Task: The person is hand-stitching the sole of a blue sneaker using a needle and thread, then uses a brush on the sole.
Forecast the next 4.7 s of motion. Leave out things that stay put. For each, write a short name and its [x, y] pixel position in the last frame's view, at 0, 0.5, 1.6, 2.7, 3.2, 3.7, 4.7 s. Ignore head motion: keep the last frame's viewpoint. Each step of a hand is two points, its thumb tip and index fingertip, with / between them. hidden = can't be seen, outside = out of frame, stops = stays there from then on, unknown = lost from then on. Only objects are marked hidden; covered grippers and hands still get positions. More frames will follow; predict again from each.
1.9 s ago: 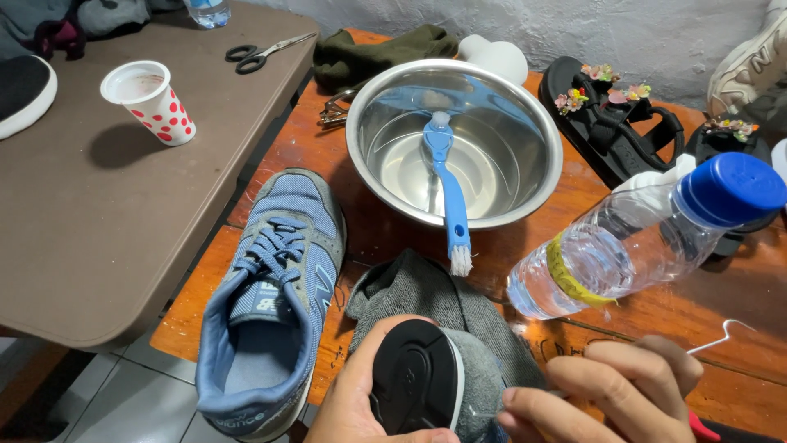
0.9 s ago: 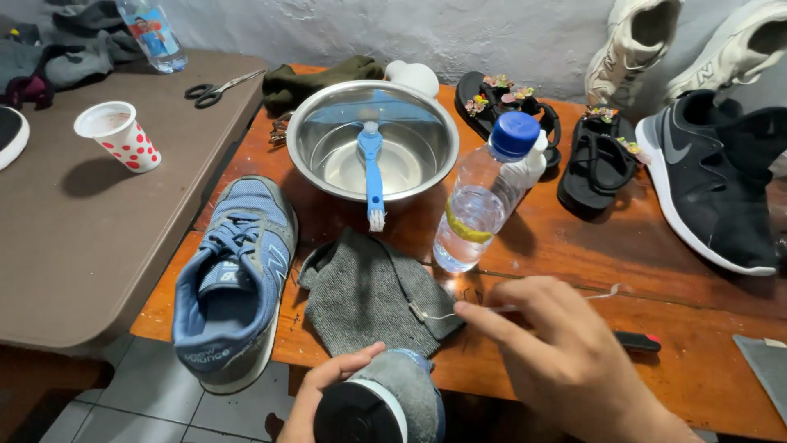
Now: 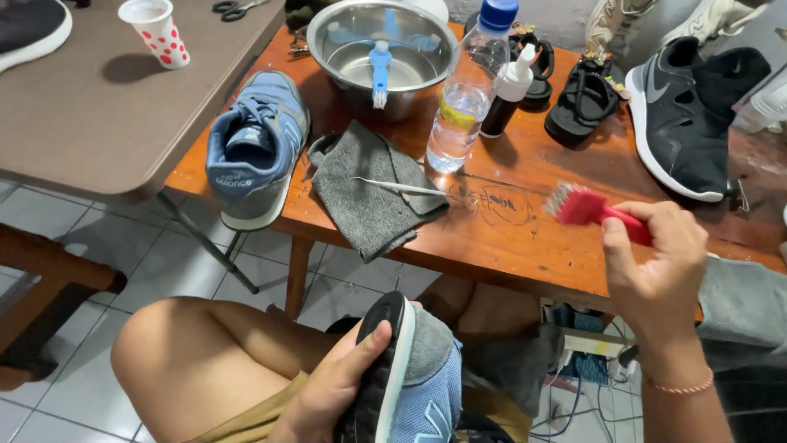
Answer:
blue sneaker with black sole: [400, 375] [398, 390] [401, 394] [401, 399] [404, 406] [408, 408] [417, 424]
red wire brush: [609, 218] [513, 356] [522, 362] [529, 299] [530, 308] [505, 361] [536, 321]
left hand: [388, 323]/[417, 309] [404, 345]/[425, 325] [400, 351]/[427, 327] [377, 355]/[429, 341] [374, 375]/[427, 356] [392, 382]/[431, 355] [390, 424]/[427, 397]
right hand: [612, 220]/[613, 223] [456, 325]/[506, 350] [463, 327]/[502, 356] [497, 268]/[524, 308] [495, 275]/[532, 323] [454, 325]/[510, 363] [494, 287]/[542, 330]

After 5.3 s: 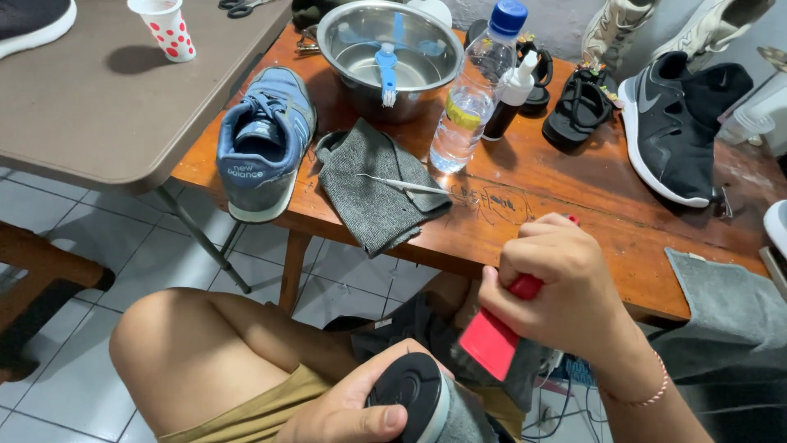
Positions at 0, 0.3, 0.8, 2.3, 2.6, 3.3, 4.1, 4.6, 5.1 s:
blue sneaker with black sole: [428, 404] [426, 402] [419, 395] [387, 376] [382, 374] [386, 365] [377, 384] [387, 392] [396, 403]
red wire brush: [523, 290] [517, 292] [546, 327] [499, 338] [486, 352] [481, 334] [484, 344] [490, 302] [499, 295]
left hand: [406, 411]/[442, 384] [402, 408]/[441, 383] [416, 384]/[432, 367] [384, 329]/[391, 324] [377, 321]/[386, 320] [370, 310]/[382, 314] [347, 372]/[396, 342] [350, 396]/[397, 351] [354, 442]/[406, 367]
right hand: [486, 267]/[528, 293] [483, 265]/[524, 296] [509, 276]/[561, 326] [481, 294]/[505, 349] [476, 307]/[490, 358] [467, 287]/[478, 335] [449, 300]/[495, 346] [463, 265]/[499, 310] [462, 261]/[508, 301]

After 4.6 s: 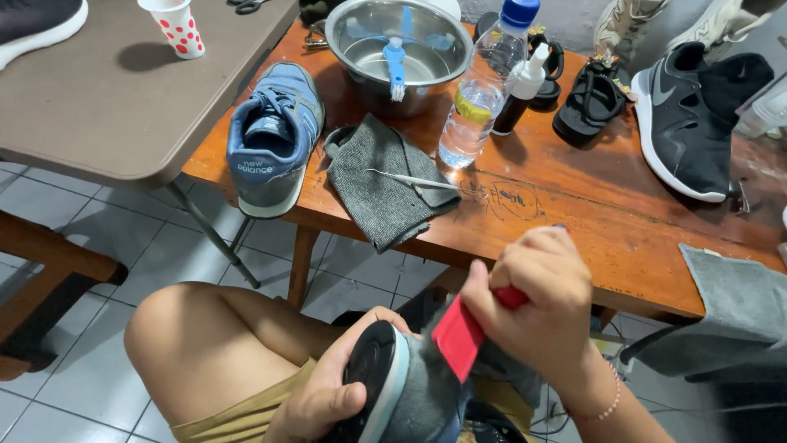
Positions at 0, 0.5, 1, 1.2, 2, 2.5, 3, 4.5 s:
blue sneaker with black sole: [400, 388] [408, 398] [398, 400] [414, 398] [391, 390] [386, 387] [379, 387] [389, 396]
red wire brush: [504, 298] [514, 290] [504, 332] [527, 285] [519, 294] [503, 364] [493, 302] [573, 212]
left hand: [363, 392]/[408, 347] [367, 439]/[418, 363] outside/[422, 372] [431, 382]/[418, 368] [351, 416]/[387, 336] [374, 395]/[390, 343] [372, 347]/[375, 324] [339, 382]/[386, 327]
right hand: [476, 260]/[513, 305] [475, 255]/[523, 297] [457, 290]/[515, 332] [494, 249]/[537, 290] [488, 252]/[534, 300] [458, 346]/[503, 396] [444, 280]/[484, 325] [560, 216]/[560, 207]

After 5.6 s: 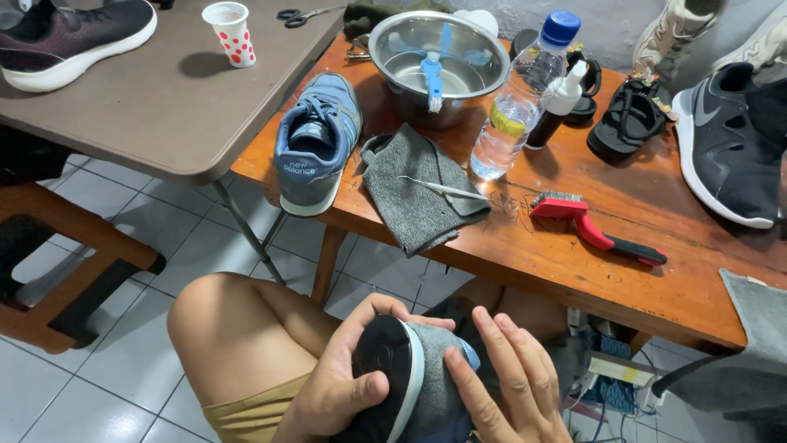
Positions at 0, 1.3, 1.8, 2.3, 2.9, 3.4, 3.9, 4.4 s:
blue sneaker with black sole: [412, 381] [418, 380] [424, 379] [408, 378] [413, 362] [410, 378] [395, 373] [391, 374]
metal hooked pick tool: [449, 190] [449, 190] [449, 190] [449, 190] [447, 189] [540, 334] [493, 344] [491, 344]
left hand: [380, 381]/[407, 324] [387, 390]/[413, 328] [389, 390]/[416, 329] [375, 373]/[406, 321] [381, 308]/[437, 302] [397, 312]/[431, 302] [387, 313]/[413, 297] [386, 316]/[410, 296]

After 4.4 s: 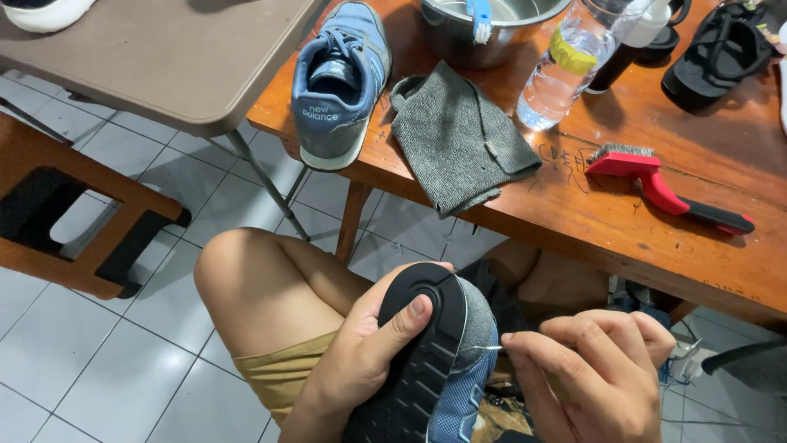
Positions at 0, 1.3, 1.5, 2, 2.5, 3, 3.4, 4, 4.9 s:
blue sneaker with black sole: [428, 359] [428, 360] [427, 359] [432, 360] [429, 358] [434, 363] [412, 345] [340, 295] [291, 282]
metal hooked pick tool: [559, 347] [549, 346] [548, 346] [550, 347] [548, 350] [544, 358] [513, 322] [384, 270] [357, 266]
left hand: [424, 298]/[449, 272] [428, 297]/[450, 269] [427, 296]/[449, 269] [432, 299]/[453, 273] [431, 300]/[450, 272] [437, 309]/[457, 280] [406, 291]/[429, 263] [312, 249]/[342, 227] [264, 259]/[294, 243]
right hand: [510, 338]/[510, 340] [515, 342]/[506, 338] [513, 344]/[505, 339] [512, 346]/[502, 347] [515, 346]/[504, 345] [513, 356]/[498, 357] [488, 323]/[476, 330] [417, 256]/[407, 266] [375, 258]/[368, 263]

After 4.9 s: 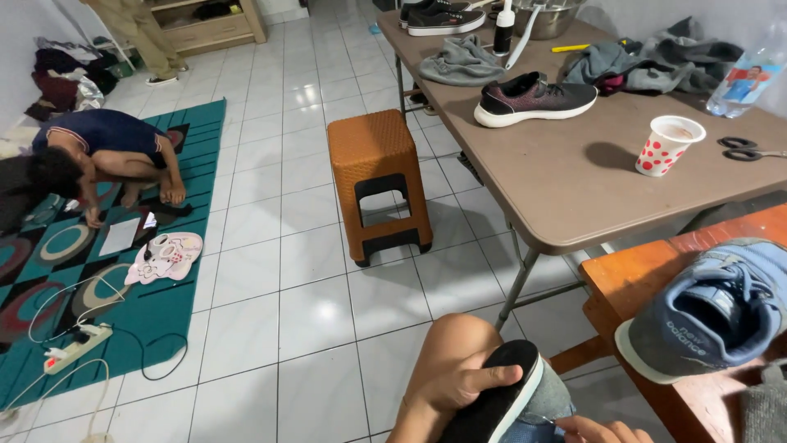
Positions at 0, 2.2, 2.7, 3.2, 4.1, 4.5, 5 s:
blue sneaker with black sole: [516, 396] hidden outside outside outside outside outside
metal hooked pick tool: [556, 426] hidden hidden outside outside outside outside

